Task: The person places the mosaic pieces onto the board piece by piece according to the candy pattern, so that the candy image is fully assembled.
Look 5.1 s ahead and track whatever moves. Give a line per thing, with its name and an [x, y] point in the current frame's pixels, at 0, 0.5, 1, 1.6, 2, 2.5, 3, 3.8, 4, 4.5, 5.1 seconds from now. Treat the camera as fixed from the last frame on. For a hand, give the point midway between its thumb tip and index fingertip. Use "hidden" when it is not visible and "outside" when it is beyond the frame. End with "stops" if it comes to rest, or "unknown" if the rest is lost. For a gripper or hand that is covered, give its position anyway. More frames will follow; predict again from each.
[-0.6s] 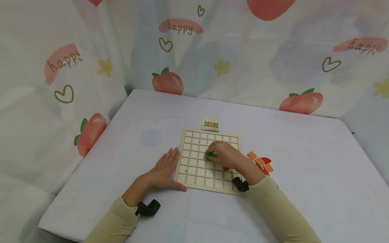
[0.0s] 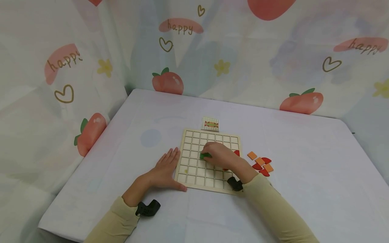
right hand: [209, 158] [208, 158] [207, 158] [217, 156] [224, 154] [234, 153] [245, 152] [256, 156] [256, 157] [256, 157] [251, 154]

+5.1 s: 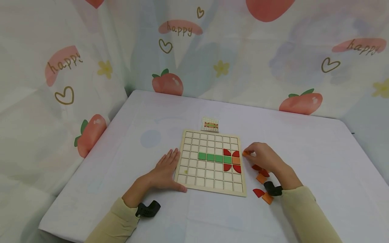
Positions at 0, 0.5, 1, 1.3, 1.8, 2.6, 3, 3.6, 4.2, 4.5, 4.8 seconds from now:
orange square tile: [247, 153] [239, 152] [229, 151] [224, 152] [220, 151] stops
right hand: [250, 155] [243, 154] [233, 153] [228, 153] [223, 154] [223, 153] [223, 154] [241, 154] [255, 160] [259, 168] [262, 173]

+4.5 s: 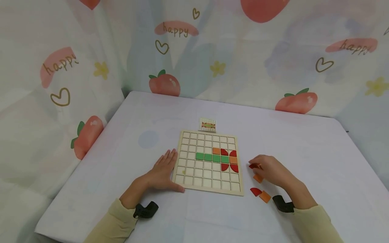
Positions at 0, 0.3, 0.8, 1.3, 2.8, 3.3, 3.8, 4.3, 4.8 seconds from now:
orange square tile: [258, 178] [258, 178] [258, 178] [259, 177] [243, 168] [230, 166] [223, 166] [217, 167] [217, 167]
right hand: [256, 167] [259, 172] [261, 178] [261, 180] [246, 171] [235, 169] [227, 168] [222, 169] [220, 169]

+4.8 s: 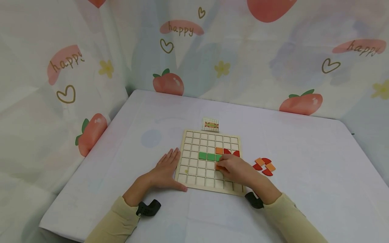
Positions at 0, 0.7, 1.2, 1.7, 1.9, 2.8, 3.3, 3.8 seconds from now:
right hand: [223, 170] [224, 170] [225, 169] [237, 167] [243, 166] [257, 164] [262, 163] [263, 164]

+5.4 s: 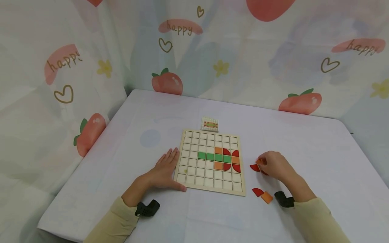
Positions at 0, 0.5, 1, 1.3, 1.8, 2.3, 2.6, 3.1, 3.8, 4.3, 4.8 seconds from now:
orange square tile: [259, 161] [249, 156] [236, 153] [230, 152] [219, 150] [213, 148] stops
right hand: [263, 164] [252, 156] [240, 155] [233, 155] [223, 152] [217, 151] [215, 151] [214, 151] [221, 151] [230, 153] [240, 156]

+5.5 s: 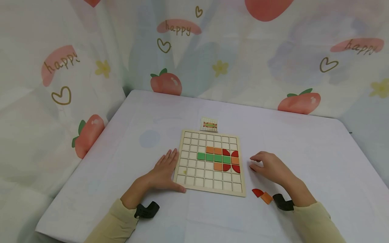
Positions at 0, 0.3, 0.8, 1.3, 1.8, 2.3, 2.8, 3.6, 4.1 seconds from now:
orange square tile: hidden hidden [270, 167] [270, 167] [270, 167] [269, 165] [254, 164] [233, 162] [222, 163]
right hand: [256, 164] [261, 167] [271, 169] [273, 170] [274, 170] [272, 168] [258, 165] [236, 163] [225, 166]

